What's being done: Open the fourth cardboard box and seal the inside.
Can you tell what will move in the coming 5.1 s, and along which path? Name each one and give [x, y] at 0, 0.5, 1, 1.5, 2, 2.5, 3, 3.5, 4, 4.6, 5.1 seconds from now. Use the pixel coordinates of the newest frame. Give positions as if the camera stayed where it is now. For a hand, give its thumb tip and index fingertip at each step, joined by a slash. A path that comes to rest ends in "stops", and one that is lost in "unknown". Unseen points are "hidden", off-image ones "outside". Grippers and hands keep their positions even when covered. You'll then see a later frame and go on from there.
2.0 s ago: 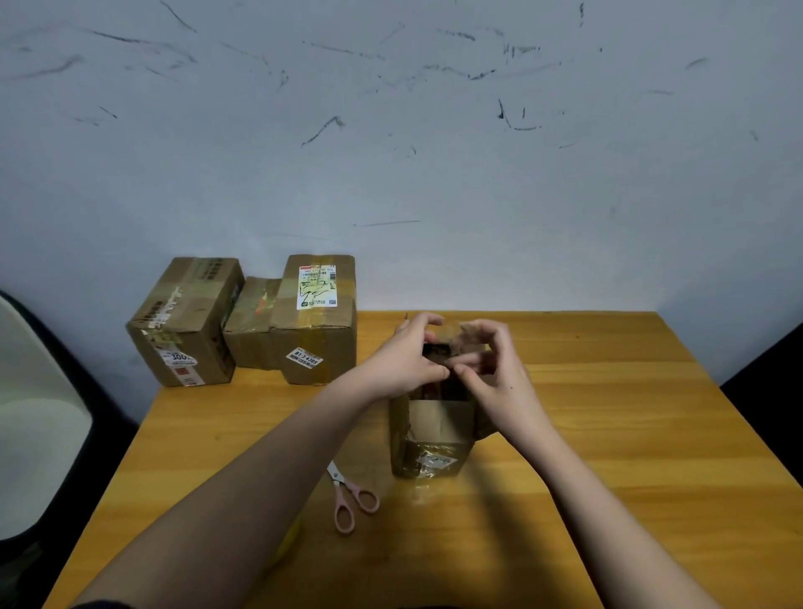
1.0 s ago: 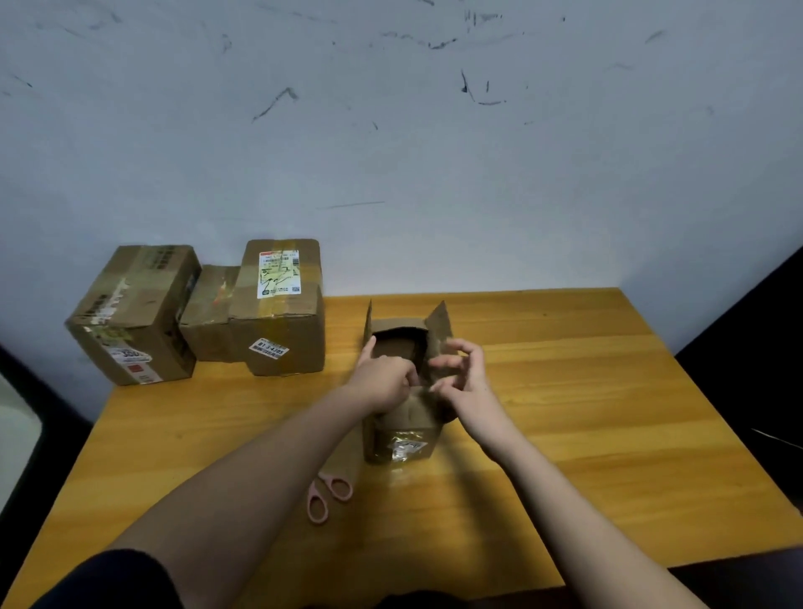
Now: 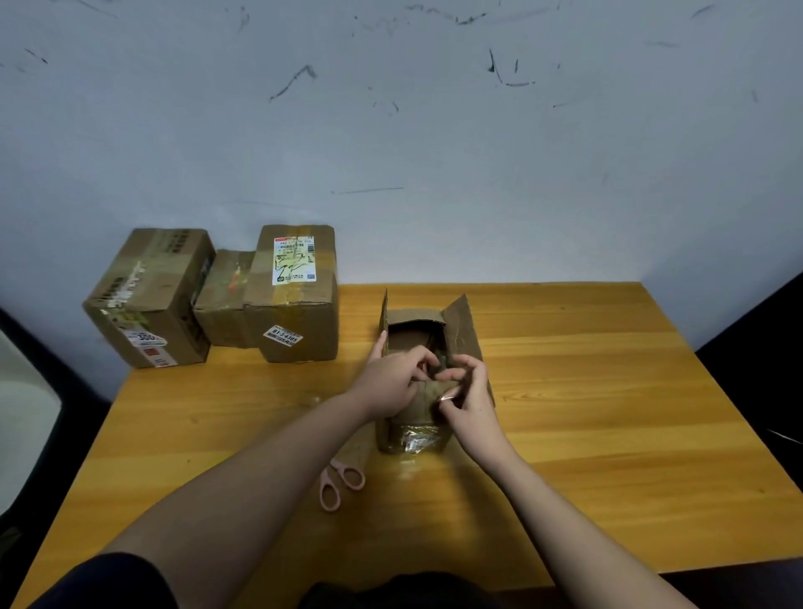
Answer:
left hand: [417, 374]/[439, 363] [416, 376]/[437, 364] [416, 374]/[437, 362] [410, 375]/[436, 359] [414, 378]/[436, 363] [422, 390]/[438, 364] [425, 384]/[434, 360] [425, 383]/[435, 358] [434, 379]/[436, 359] [434, 373]/[434, 343] [437, 375]/[436, 343]
right hand: [444, 402]/[452, 359] [441, 402]/[444, 358] [439, 402]/[443, 361] [428, 409]/[440, 361] [428, 408]/[437, 364] [428, 409]/[446, 363] [434, 393]/[448, 358] [433, 394]/[449, 359] [433, 387]/[464, 334] [432, 386]/[456, 342] [422, 421]/[450, 339]

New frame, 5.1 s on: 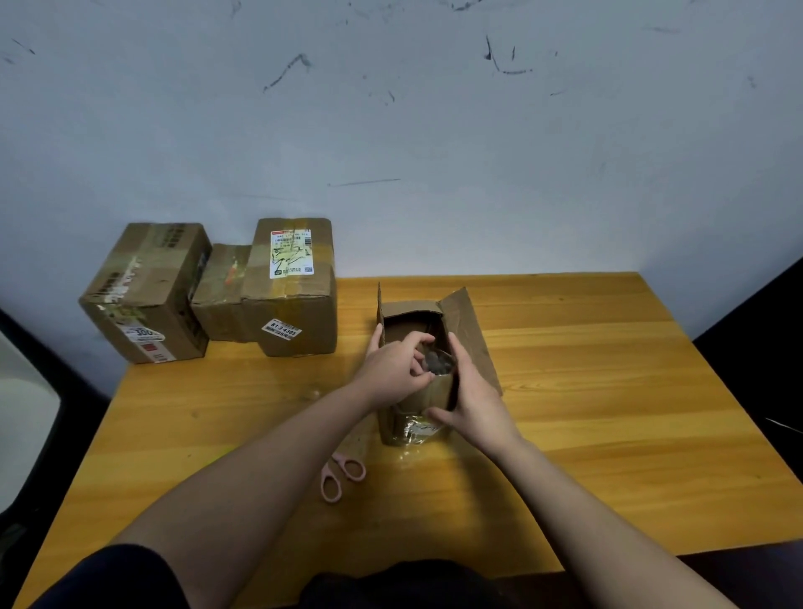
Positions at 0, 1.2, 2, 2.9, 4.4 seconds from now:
left hand: [436, 366]/[435, 334] [422, 376]/[428, 342] [426, 379]/[429, 321] [434, 391]/[429, 390] [426, 397]/[421, 383]
right hand: [421, 412]/[449, 330] [448, 407]/[442, 397] [441, 390]/[431, 373] [434, 393]/[437, 385] [439, 406]/[447, 406]

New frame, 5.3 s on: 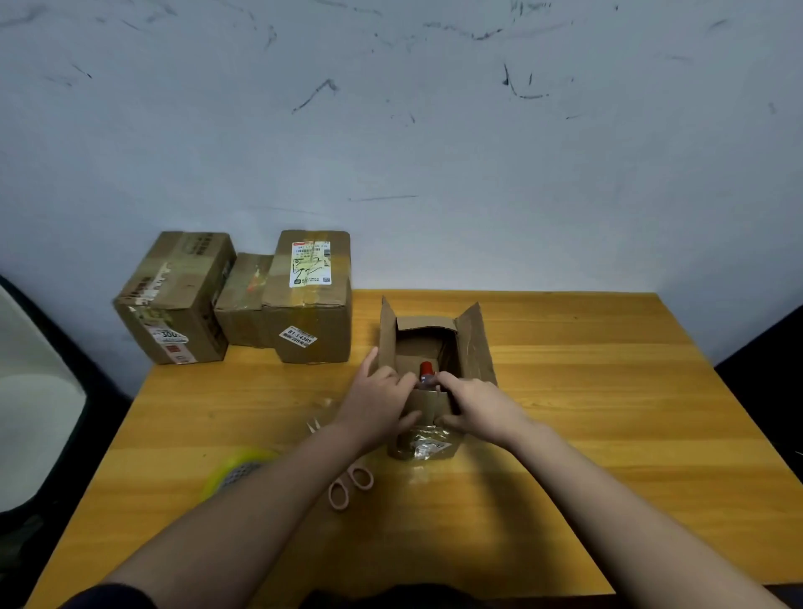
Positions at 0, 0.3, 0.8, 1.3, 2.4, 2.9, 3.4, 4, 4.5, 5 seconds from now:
small brown cardboard box: [427, 387] [430, 386] [431, 384] [431, 378] [428, 372] [427, 370] [426, 375] [427, 380] [427, 382] [419, 388]
left hand: [426, 405]/[418, 384] [409, 426]/[411, 392] [405, 433]/[402, 414] [411, 420]/[405, 411] [430, 389]/[414, 349] [422, 375]/[416, 341] [424, 381]/[415, 342] [409, 414]/[424, 381] [416, 440]/[423, 387] [347, 396]/[356, 398]
right hand: [438, 418]/[429, 384] [451, 415]/[441, 382] [449, 445]/[440, 409] [416, 371]/[430, 331] [434, 376]/[443, 345] [433, 368]/[437, 337] [434, 370]/[441, 342] [430, 417]/[428, 377] [438, 448]/[432, 404] [399, 383]/[397, 374]

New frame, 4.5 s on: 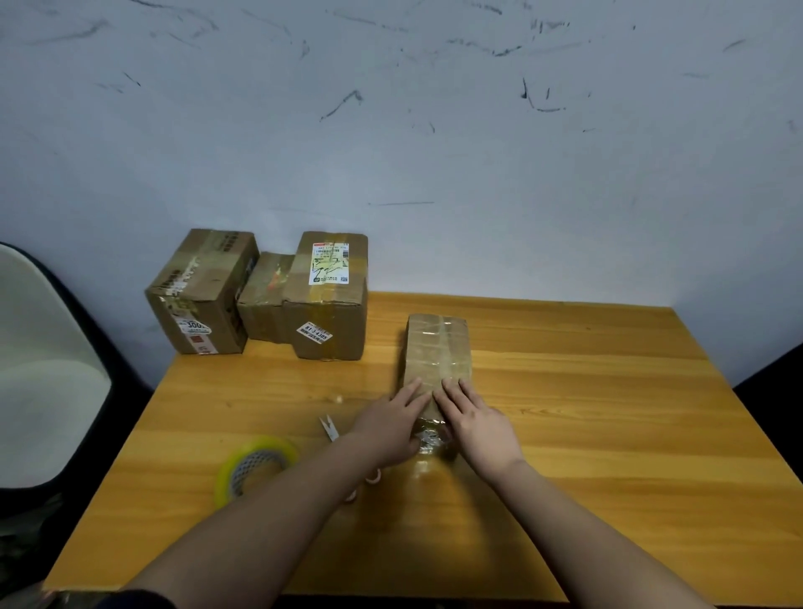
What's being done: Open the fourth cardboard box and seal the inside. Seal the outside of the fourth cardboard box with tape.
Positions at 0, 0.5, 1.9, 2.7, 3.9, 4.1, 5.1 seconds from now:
yellow roll of packing tape: [256, 475] [256, 475] [356, 364] [366, 350] [371, 347] [385, 358] [421, 372]
left hand: [424, 436]/[433, 385] [359, 388]/[367, 391] [354, 403]/[344, 379] [369, 339]/[367, 333] [394, 354]/[370, 324] [401, 359]/[380, 343] [435, 335]/[436, 351]
right hand: [445, 445]/[441, 402] [410, 378]/[408, 370] [363, 353]/[367, 321] [383, 332]/[381, 316] [385, 320]/[393, 313] [396, 314]/[415, 296] [458, 264]/[479, 244]

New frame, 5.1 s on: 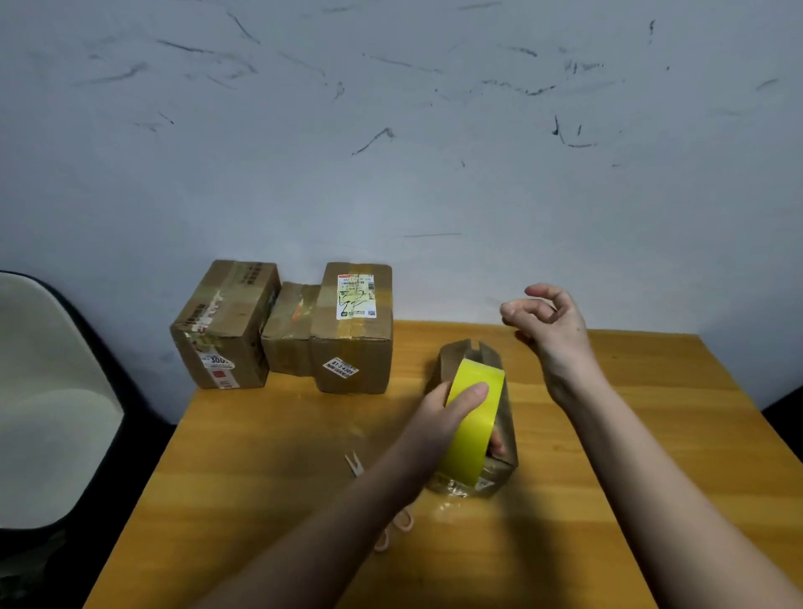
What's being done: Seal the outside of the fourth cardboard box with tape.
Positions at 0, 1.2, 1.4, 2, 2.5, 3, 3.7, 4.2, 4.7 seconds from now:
small brown cardboard box: [483, 421] [483, 421] [483, 421] [483, 421] [483, 421] [483, 421] [475, 422] [467, 417] [468, 395]
yellow roll of packing tape: [469, 422] [484, 400] [482, 408] [487, 401] [480, 409] [473, 412] [477, 406] [480, 400] [474, 382]
left hand: [490, 387]/[489, 403] [500, 354]/[498, 371] [492, 360]/[495, 382] [507, 346]/[495, 370] [488, 357]/[493, 372] [485, 353]/[491, 371] [499, 348]/[492, 371] [480, 359]/[492, 388] [485, 347]/[479, 370]
right hand: [504, 308]/[528, 288] [476, 336]/[485, 325] [472, 344]/[482, 331] [485, 295]/[498, 285] [467, 343]/[480, 335] [463, 351]/[465, 357] [463, 348]/[454, 349] [465, 343]/[461, 347] [485, 351]/[469, 327]

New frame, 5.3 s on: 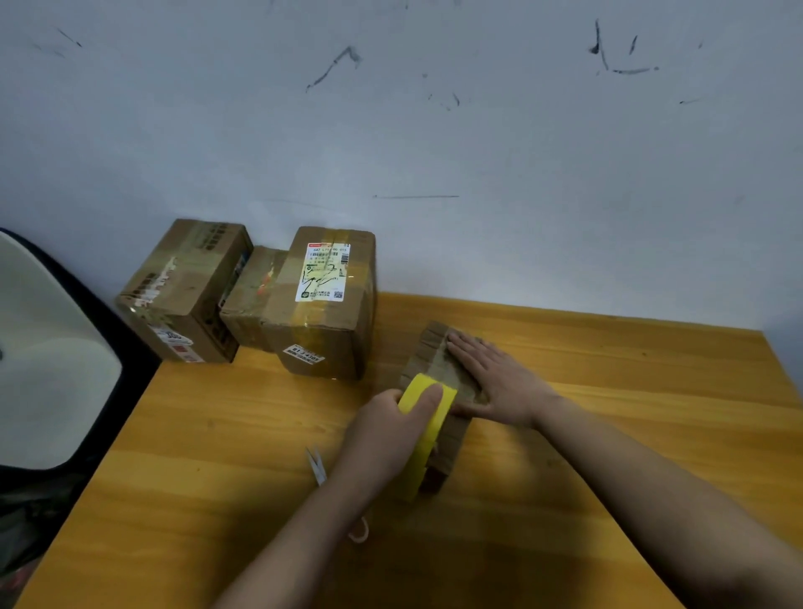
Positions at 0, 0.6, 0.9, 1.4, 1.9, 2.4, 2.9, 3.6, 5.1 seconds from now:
small brown cardboard box: [449, 396] [452, 399] [456, 404] [448, 405] [433, 411] [428, 412] [426, 410] [425, 408] [441, 386]
yellow roll of packing tape: [420, 433] [424, 426] [417, 427] [410, 446] [378, 507] [376, 515] [378, 520] [378, 544] [426, 505]
pink-handled scissors: [329, 490] [329, 490] [329, 490] [329, 490] [329, 490] [329, 490] [329, 490] [329, 490] [320, 511]
left hand: [434, 379]/[413, 389] [434, 381]/[432, 398] [425, 394]/[421, 395] [427, 404]/[416, 418] [393, 454]/[380, 472] [394, 478]/[386, 494] [395, 497]/[388, 504] [398, 507]/[388, 520] [293, 525]/[312, 480]
right hand: [447, 405]/[446, 336] [442, 424]/[433, 375] [439, 439]/[432, 388] [427, 468]/[433, 377] [433, 441]/[426, 380] [394, 436]/[428, 376] [412, 460]/[408, 441] [402, 456]/[407, 418] [318, 510]/[353, 489]

